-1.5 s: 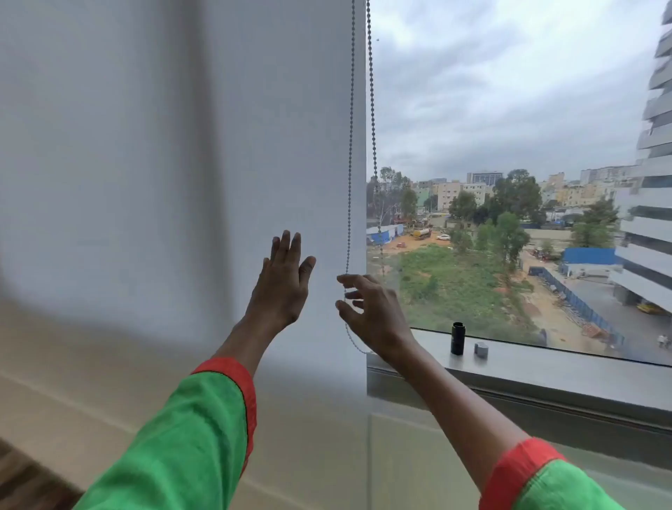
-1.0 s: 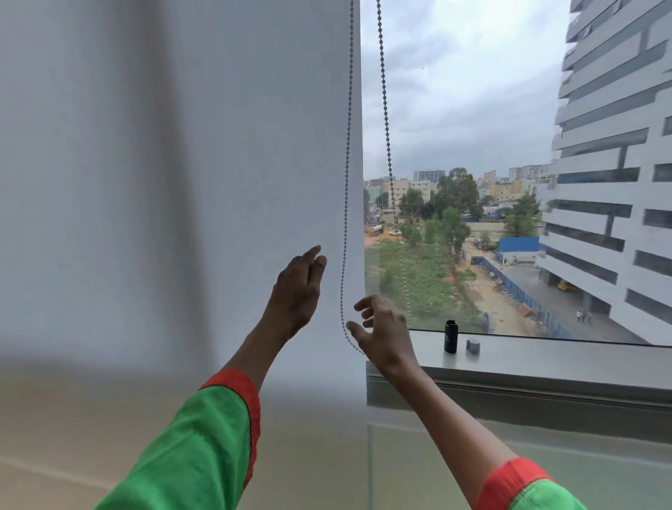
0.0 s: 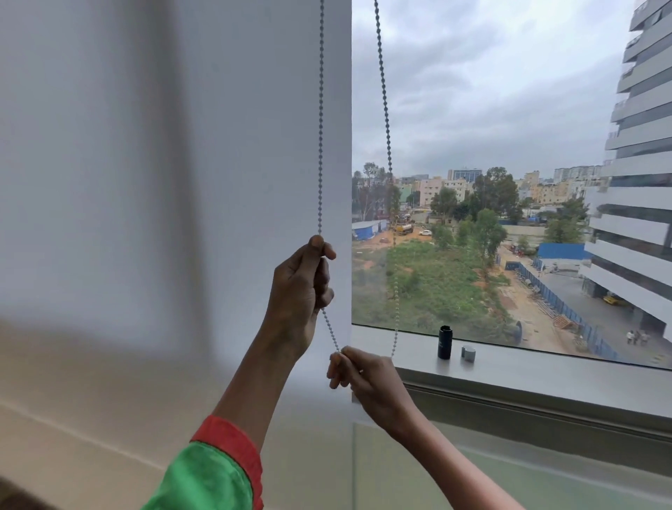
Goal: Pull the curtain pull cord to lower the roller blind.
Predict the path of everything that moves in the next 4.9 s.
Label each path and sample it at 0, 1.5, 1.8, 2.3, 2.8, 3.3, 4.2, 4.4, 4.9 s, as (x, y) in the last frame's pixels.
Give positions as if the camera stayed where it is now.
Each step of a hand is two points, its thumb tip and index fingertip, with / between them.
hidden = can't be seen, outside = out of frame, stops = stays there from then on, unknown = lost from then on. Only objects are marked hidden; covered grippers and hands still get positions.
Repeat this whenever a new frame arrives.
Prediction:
beaded pull cord loop: (320, 200) (387, 173) (374, 179) (361, 149) (339, 173) (355, 108) (350, 114) (355, 139) (352, 156)
white roller blind: (173, 242) (171, 218) (182, 219) (184, 210) (163, 200) (167, 183) (177, 172) (168, 167) (160, 162)
left hand: (321, 241)/(340, 261) (346, 281)/(381, 323) (328, 175)/(367, 191) (362, 157)/(380, 185) (341, 188)/(364, 215) (364, 215)/(376, 249) (352, 123)/(381, 127) (351, 153)/(376, 162) (354, 188)/(379, 200)
right hand: (335, 354)/(329, 374) (389, 218)/(367, 224) (378, 256)/(357, 266) (364, 312)/(348, 326) (385, 212)/(356, 222) (361, 118)/(346, 130) (355, 248)/(347, 267) (353, 271)/(340, 288) (373, 127)/(340, 137)

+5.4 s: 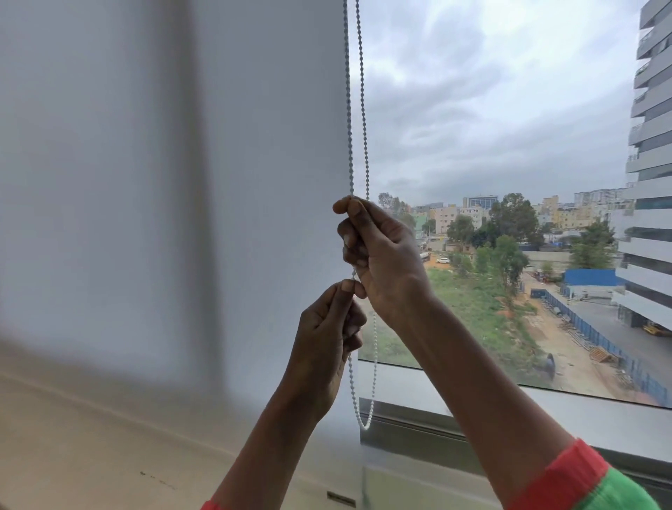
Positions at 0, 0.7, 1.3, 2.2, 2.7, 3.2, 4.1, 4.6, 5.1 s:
beaded pull cord loop: (352, 189) (344, 221) (332, 190) (335, 181) (348, 222) (334, 177) (346, 164) (364, 203) (346, 246)
white roller blind: (176, 221) (190, 225) (182, 218) (169, 210) (176, 208) (183, 194) (169, 162) (198, 164) (196, 166)
left hand: (353, 285)/(375, 306) (324, 147)/(357, 157) (335, 202)/(352, 208) (346, 289)/(364, 310) (311, 223)/(340, 229) (339, 192)/(359, 197) (353, 261)/(371, 286) (323, 250)/(365, 267) (346, 156)/(374, 168)
right hand: (350, 207)/(335, 213) (341, 252)/(329, 259) (337, 316)/(319, 325) (335, 198)/(315, 199) (345, 246)/(326, 243) (333, 307)/(319, 314) (339, 181)/(318, 185) (359, 232)/(342, 236) (348, 294)/(332, 303)

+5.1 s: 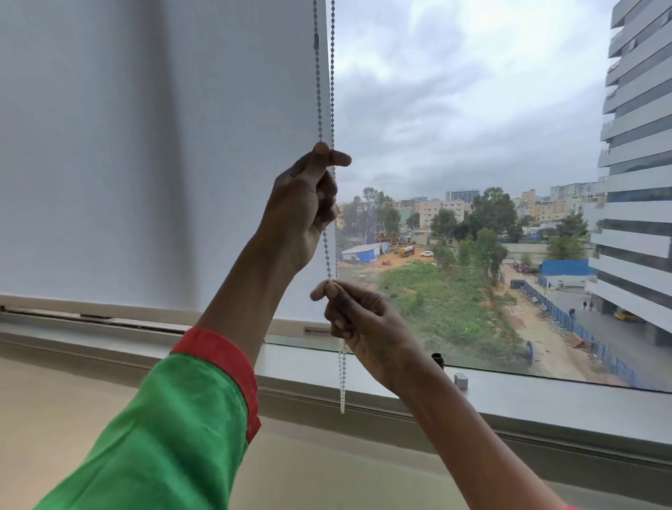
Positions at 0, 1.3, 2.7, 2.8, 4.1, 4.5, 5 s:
beaded pull cord loop: (326, 240) (328, 197) (332, 207) (329, 161) (314, 184) (317, 206) (335, 147)
white roller blind: (166, 158) (142, 125) (134, 102) (131, 100) (142, 78) (126, 66) (129, 52)
left hand: (324, 148)/(353, 160) (288, 219)/(330, 224) (335, 259)/(352, 281) (335, 264)/(352, 286) (319, 197)/(335, 218) (323, 239)/(343, 259) (352, 267)/(368, 292)
right hand: (328, 287)/(312, 298) (324, 216)/(307, 217) (335, 172)/(310, 174) (326, 176)/(306, 173) (333, 299)/(320, 317) (346, 222)/(329, 223) (336, 165)/(317, 169)

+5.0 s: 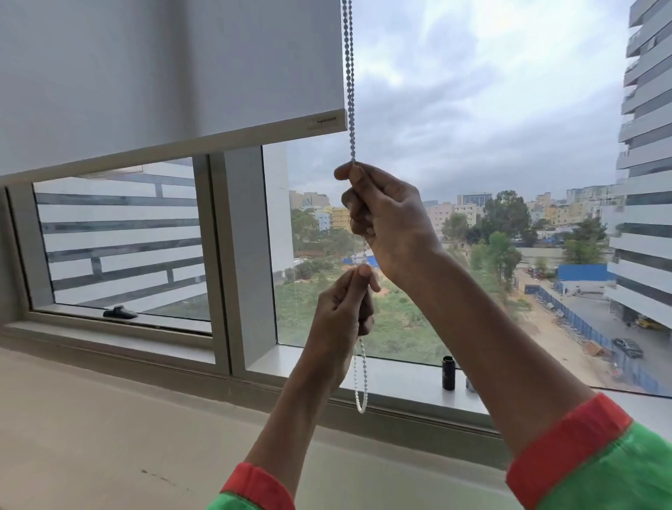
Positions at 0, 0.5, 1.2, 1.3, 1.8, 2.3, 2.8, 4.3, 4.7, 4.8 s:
beaded pull cord loop: (353, 158) (352, 207) (340, 172) (341, 180) (353, 166) (362, 211) (342, 161) (366, 220) (355, 220) (352, 205)
white roller blind: (172, 77) (179, 75) (169, 59) (165, 55) (170, 50) (173, 47) (122, 52) hidden hidden hidden
left hand: (368, 270)/(384, 294) (316, 197)/(351, 198) (341, 184)/(361, 207) (345, 196)/(365, 220) (359, 259)/(375, 285) (333, 218)/(367, 226) (344, 174)/(364, 176) (344, 265)/(367, 262) (351, 164)/(378, 168) (351, 162)/(378, 169)
right hand: (354, 174)/(337, 178) (350, 236)/(332, 241) (359, 281)/(334, 297) (364, 262)/(341, 281) (351, 177)/(330, 184) (361, 243)/(345, 247) (349, 292)/(335, 302) (367, 237)/(355, 251) (356, 285)/(345, 303) (354, 291)/(344, 309)

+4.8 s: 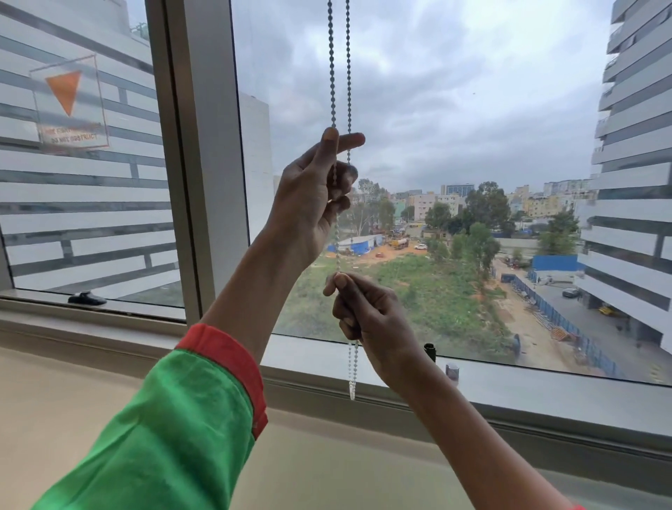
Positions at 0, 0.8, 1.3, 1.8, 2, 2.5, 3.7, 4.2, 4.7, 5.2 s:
beaded pull cord loop: (335, 184) (331, 199) (321, 171) (333, 201) (327, 195) (314, 174) (337, 187) (315, 221) (313, 187) (334, 154)
left hand: (335, 135)/(364, 144) (337, 252)/(356, 265) (339, 276)/(361, 288) (305, 154)/(331, 156) (322, 120)/(344, 128) (317, 190)/(334, 200) (303, 198)/(334, 196) (316, 120)/(339, 140) (317, 203)/(336, 224) (341, 264)/(353, 293)
right hand: (336, 278)/(325, 296) (346, 197)/(321, 203) (321, 187)/(302, 191) (331, 249)/(317, 259) (325, 273)/(310, 284) (336, 302)/(320, 308) (333, 225)/(317, 222) (314, 291)/(299, 296) (347, 228)/(323, 235) (334, 164)/(308, 171)

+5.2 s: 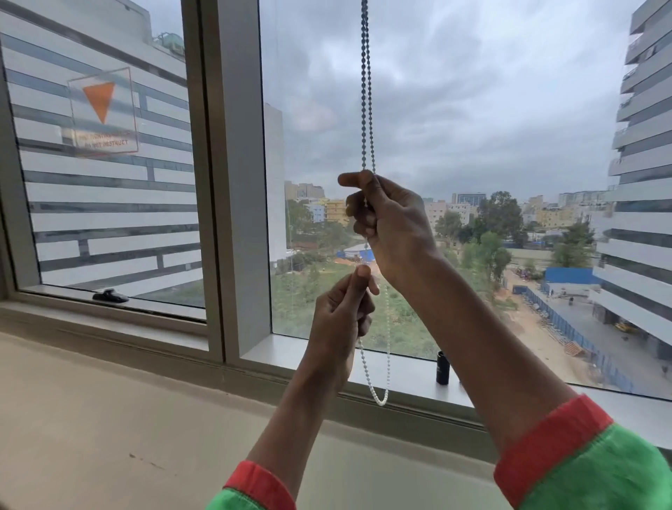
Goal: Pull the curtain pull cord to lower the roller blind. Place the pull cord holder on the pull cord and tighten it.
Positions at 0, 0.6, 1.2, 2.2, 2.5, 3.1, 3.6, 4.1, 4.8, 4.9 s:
beaded pull cord loop: (364, 166) (357, 203) (350, 168) (336, 238) (336, 247) (327, 255) (321, 268) (326, 267) (306, 249) (301, 248)
black cylindrical cord holder: (442, 369) (442, 369) (442, 369) (442, 369) (441, 362) (406, 365) (360, 414) (366, 427) (355, 386) (350, 379)
left hand: (366, 269)/(378, 296) (339, 189)/(367, 200) (352, 182)/(372, 188) (340, 257)/(357, 267) (336, 298)/(352, 314) (333, 380)/(334, 372) (339, 395)/(337, 388) (356, 410)/(347, 394) (364, 380)/(359, 366) (357, 373)/(354, 359)
right hand: (363, 175)/(338, 181) (354, 255)/(336, 264) (351, 299)/(329, 310) (446, 316)/(446, 307) (438, 365)/(450, 346) (390, 375)/(408, 356) (340, 419)/(364, 370) (347, 416)/(379, 358) (351, 399)/(369, 337) (356, 395)/(377, 339)

